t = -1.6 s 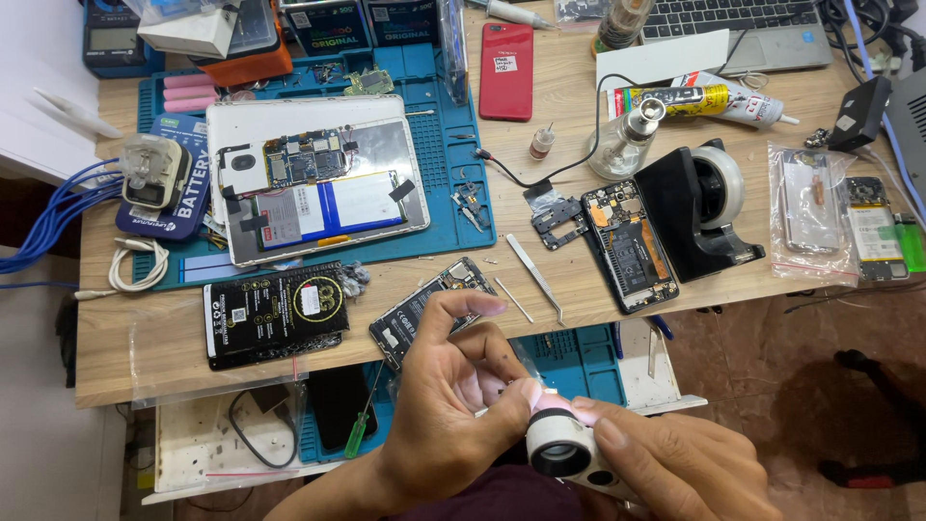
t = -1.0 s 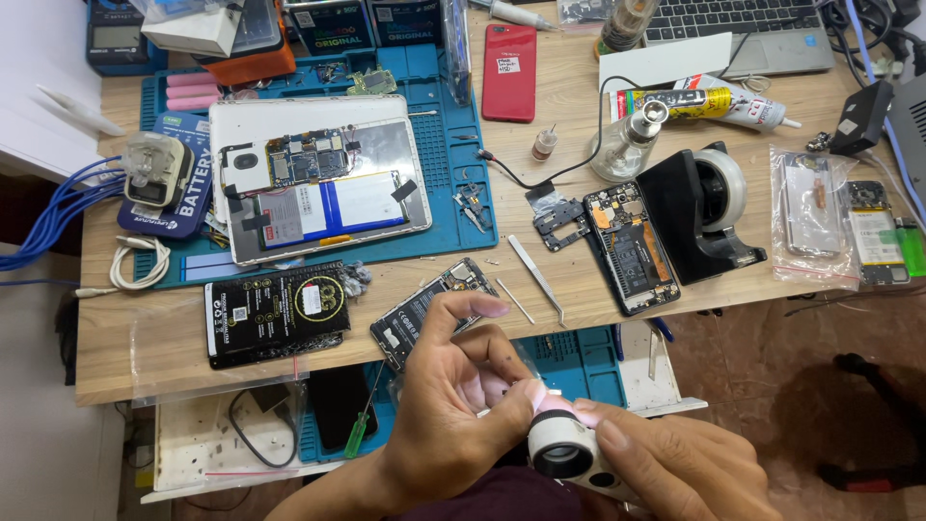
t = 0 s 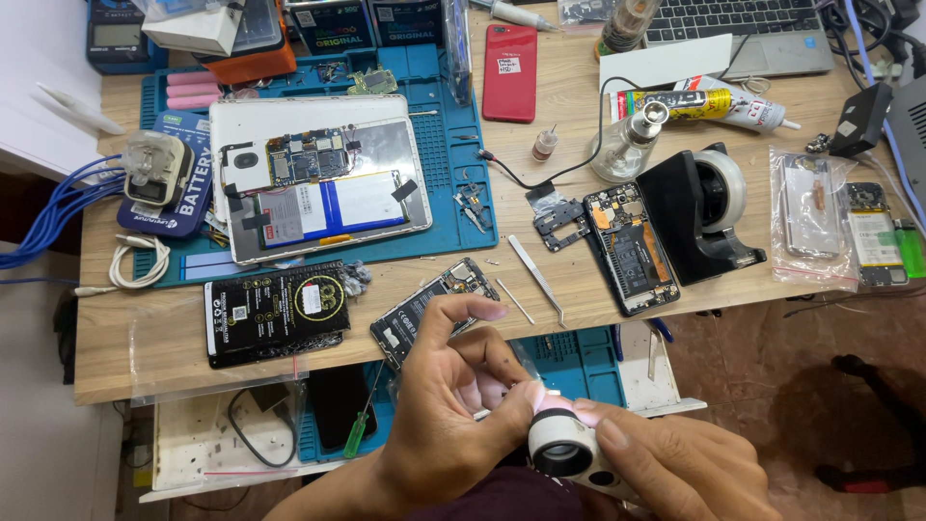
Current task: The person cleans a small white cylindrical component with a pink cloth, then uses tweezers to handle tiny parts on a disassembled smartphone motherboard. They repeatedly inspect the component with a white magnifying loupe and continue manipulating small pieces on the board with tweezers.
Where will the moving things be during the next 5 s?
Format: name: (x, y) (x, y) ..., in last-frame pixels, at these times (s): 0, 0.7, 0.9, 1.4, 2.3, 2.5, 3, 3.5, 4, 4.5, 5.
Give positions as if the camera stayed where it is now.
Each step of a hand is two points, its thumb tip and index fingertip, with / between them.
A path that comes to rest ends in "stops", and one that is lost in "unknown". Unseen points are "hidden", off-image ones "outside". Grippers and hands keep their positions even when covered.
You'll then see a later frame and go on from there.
white magnifying loupe: (584, 459) (584, 462) (584, 462) (584, 464) (584, 463) (584, 464) (568, 416) (521, 299) (516, 302) stops
left hand: (541, 386)/(504, 316) (540, 387)/(507, 319) (539, 386)/(504, 320) (550, 393)/(502, 320) (542, 395)/(504, 327) (540, 396)/(503, 327) (530, 354)/(488, 299) (474, 260)/(447, 225) stops
right hand: (567, 477)/(602, 423) (567, 486)/(602, 423) (562, 485)/(599, 425) (571, 486)/(602, 428) (566, 482)/(601, 421) (569, 483)/(601, 426) (549, 428)/(585, 384) (500, 300)/(525, 263) (500, 311)/(523, 273) stops

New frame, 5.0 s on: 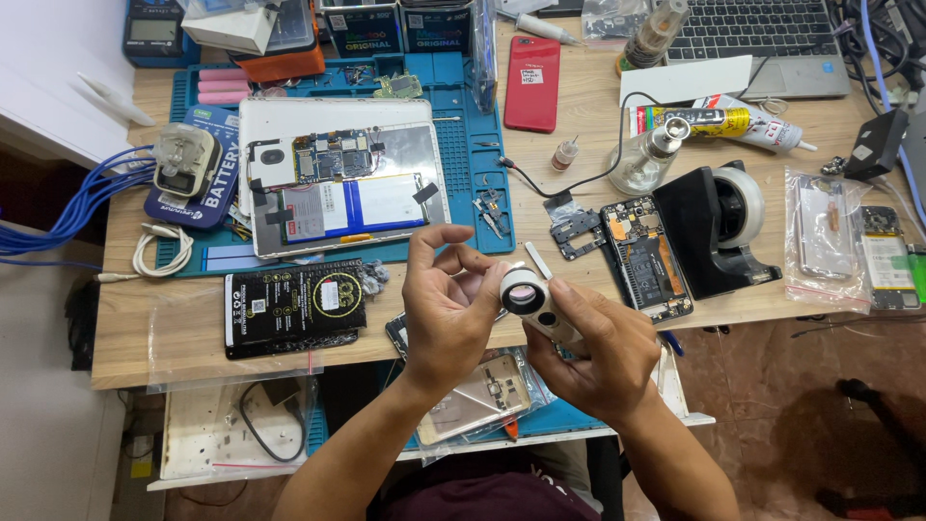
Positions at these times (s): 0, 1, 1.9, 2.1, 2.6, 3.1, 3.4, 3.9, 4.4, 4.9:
white magnifying loupe: (544, 311) (549, 313) (627, 273) (610, 277) (582, 286) (588, 280) stops
metal tweezers: (546, 271) (546, 271) (546, 271) (546, 271) (546, 271) (537, 265) (533, 268) (550, 313) (534, 315) (522, 309)
tiny dark phone component: hidden hidden (490, 261) hidden hidden hidden hidden (505, 315) stops
left hand: (499, 268)/(468, 232) (505, 268)/(473, 230) (478, 268)/(449, 237) (470, 273)/(444, 246) (472, 290)/(447, 260) (475, 298)/(450, 269) (475, 303)/(452, 272) (489, 306)/(468, 286) stops
right hand: (524, 321)/(552, 280) (530, 323)/(558, 281) (599, 289)/(642, 250) (597, 285)/(612, 266) (571, 290)/(589, 266) (561, 308)/(563, 285) (574, 311)/(569, 283) (558, 341)/(564, 338) (540, 343)/(541, 333) (532, 347)/(531, 328)

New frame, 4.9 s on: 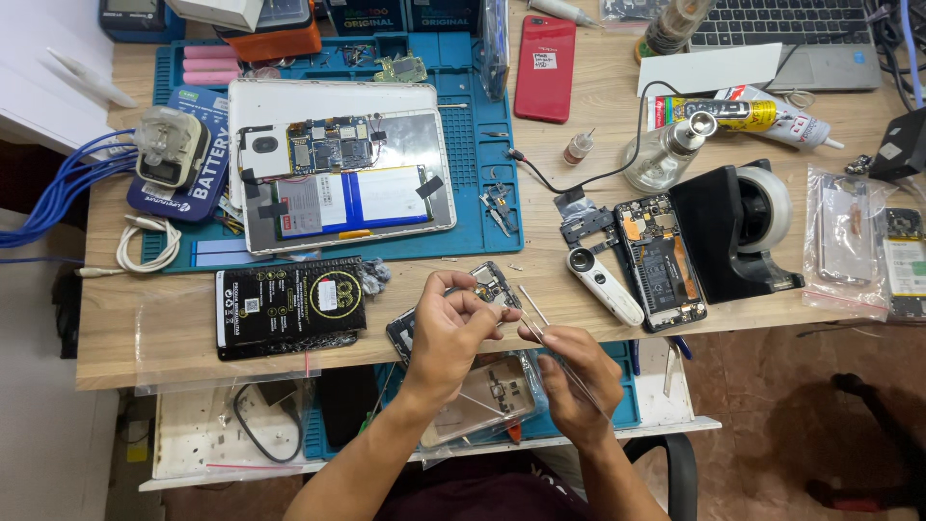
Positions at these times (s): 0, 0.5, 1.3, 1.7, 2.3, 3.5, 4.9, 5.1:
metal tweezers: (567, 370) (560, 380) (553, 391) stops
right hand: (544, 358)/(544, 339) (537, 360)/(535, 344) (531, 361)/(535, 349) (527, 361)/(532, 349) stops

